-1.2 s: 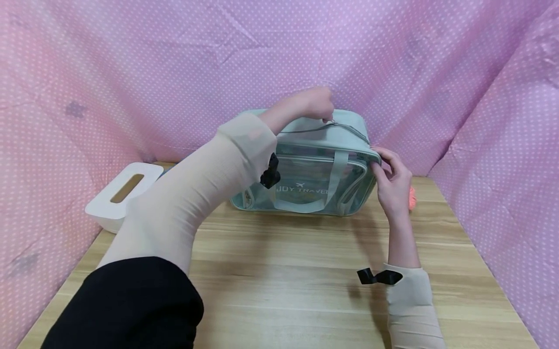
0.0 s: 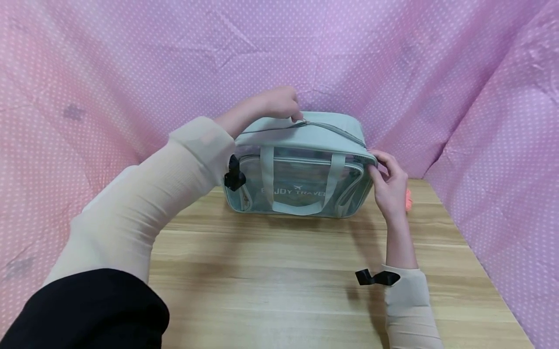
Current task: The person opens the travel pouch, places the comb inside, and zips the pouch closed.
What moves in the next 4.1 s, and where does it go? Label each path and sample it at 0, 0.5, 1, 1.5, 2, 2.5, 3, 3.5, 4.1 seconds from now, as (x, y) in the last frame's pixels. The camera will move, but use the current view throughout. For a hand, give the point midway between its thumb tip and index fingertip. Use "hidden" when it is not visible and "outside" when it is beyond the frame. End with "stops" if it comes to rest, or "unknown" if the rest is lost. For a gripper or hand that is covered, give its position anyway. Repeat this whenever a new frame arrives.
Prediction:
left hand: (297, 118) (287, 117) (271, 116) (259, 118) (248, 120) (236, 122) (225, 124) (218, 128) (206, 138)

